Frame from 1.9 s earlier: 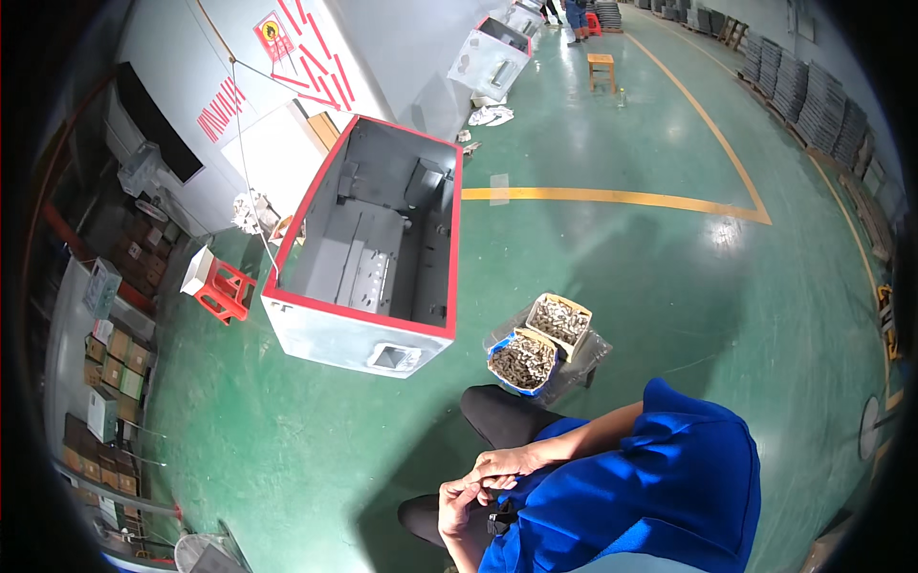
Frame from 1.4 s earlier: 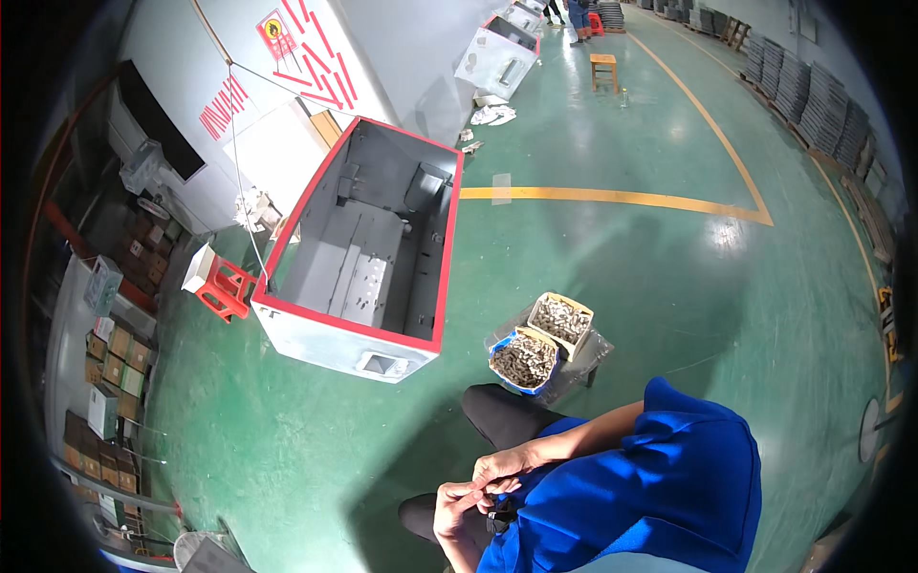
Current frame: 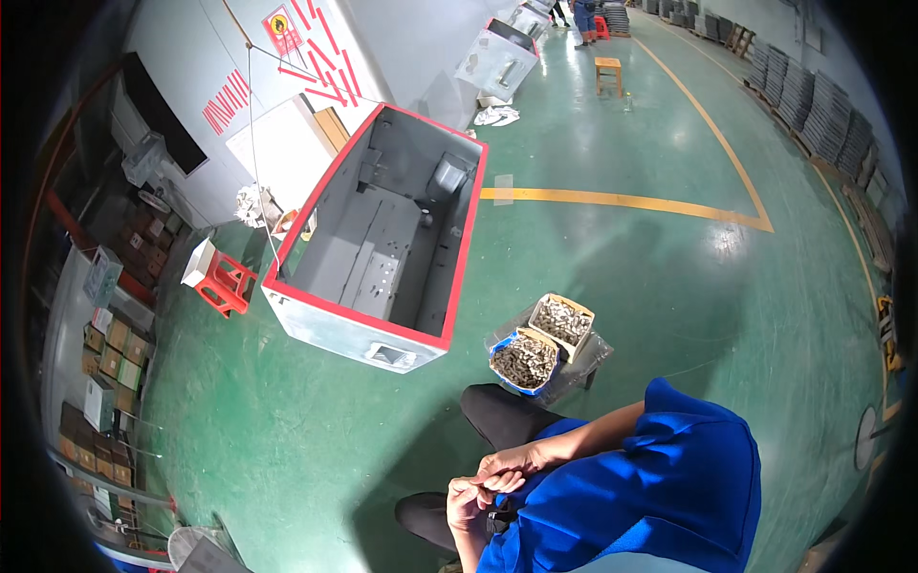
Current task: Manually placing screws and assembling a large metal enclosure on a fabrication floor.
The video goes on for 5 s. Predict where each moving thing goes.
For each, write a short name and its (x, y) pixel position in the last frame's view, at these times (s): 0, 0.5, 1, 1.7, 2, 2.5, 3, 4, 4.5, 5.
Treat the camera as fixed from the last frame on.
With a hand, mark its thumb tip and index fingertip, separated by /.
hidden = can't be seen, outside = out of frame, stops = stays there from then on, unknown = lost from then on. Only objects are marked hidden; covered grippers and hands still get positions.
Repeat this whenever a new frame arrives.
small screw: (479, 486) (481, 485) hidden hidden hidden hidden hidden (475, 461) (526, 307) (523, 304)
left hand: (472, 491)/(485, 497) (473, 486)/(486, 493) (490, 482)/(492, 485) (477, 480)/(487, 481) (486, 486)/(491, 485) (487, 489)/(490, 487) (485, 482)/(491, 483) stops
right hand: (473, 479)/(485, 500) (475, 480)/(492, 498) (472, 481)/(497, 488) (464, 476)/(486, 491) (468, 486)/(492, 496) (468, 489)/(492, 500) (469, 480)/(490, 495) (469, 462)/(483, 463) (531, 307)/(523, 303) (525, 305)/(527, 299)

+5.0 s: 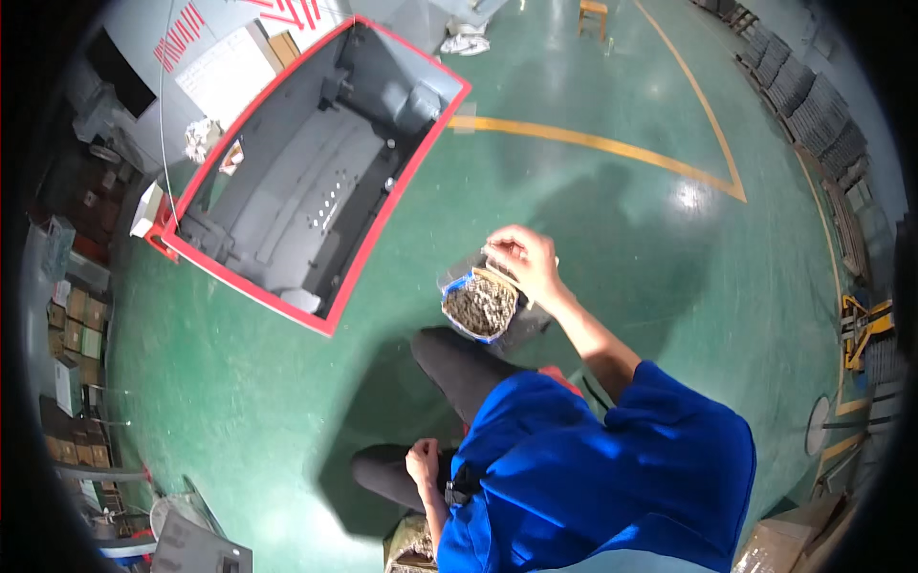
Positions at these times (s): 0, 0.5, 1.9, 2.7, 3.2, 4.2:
left hand: (435, 439)/(433, 443) (408, 459)/(395, 456) (396, 461)/(359, 463) (402, 459)/(366, 461) (402, 459)/(367, 460) (394, 463)/(357, 465)
right hand: (488, 248)/(492, 241) (471, 309)/(477, 298) (469, 328)/(469, 312) stops

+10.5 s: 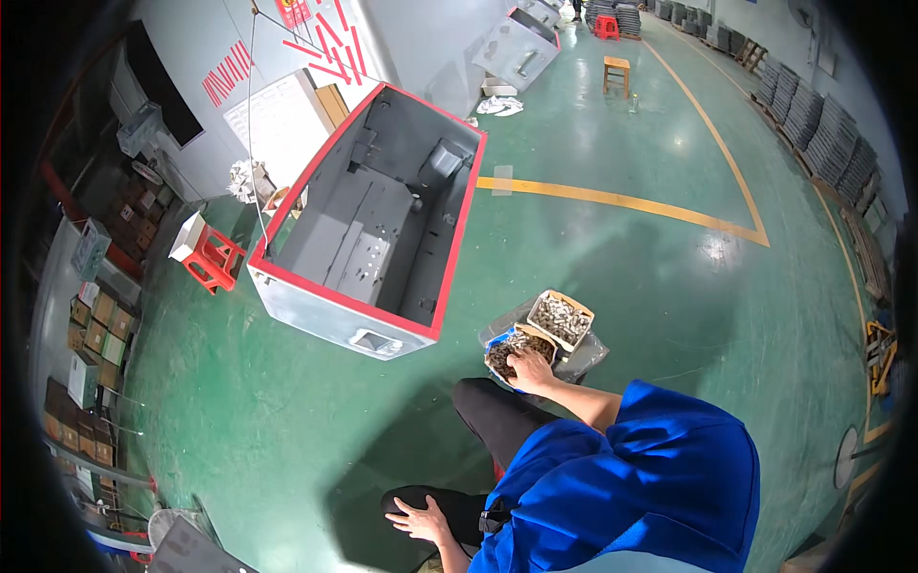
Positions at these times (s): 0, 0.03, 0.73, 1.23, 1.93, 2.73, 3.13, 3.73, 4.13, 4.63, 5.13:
left hand: (429, 501)/(394, 500) (429, 502)/(394, 501) (426, 503)/(389, 503) (428, 503)/(390, 502) (430, 500)/(395, 499) (429, 501)/(394, 500) (428, 502)/(392, 501) (427, 502)/(392, 501) (434, 499)/(416, 495) (475, 488)/(467, 492) (479, 487)/(473, 489)

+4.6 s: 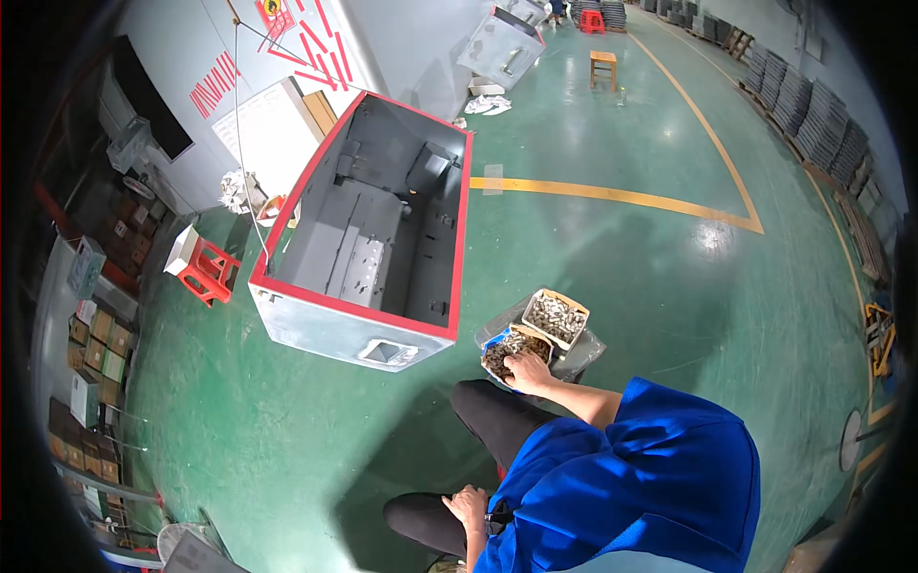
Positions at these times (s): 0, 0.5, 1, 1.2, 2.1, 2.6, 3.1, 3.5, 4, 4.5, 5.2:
left hand: (478, 489)/(470, 494) (482, 489)/(477, 491) (505, 481)/(501, 483) (509, 473)/(511, 477) (519, 460)/(521, 467) (503, 470)/(505, 475) stops

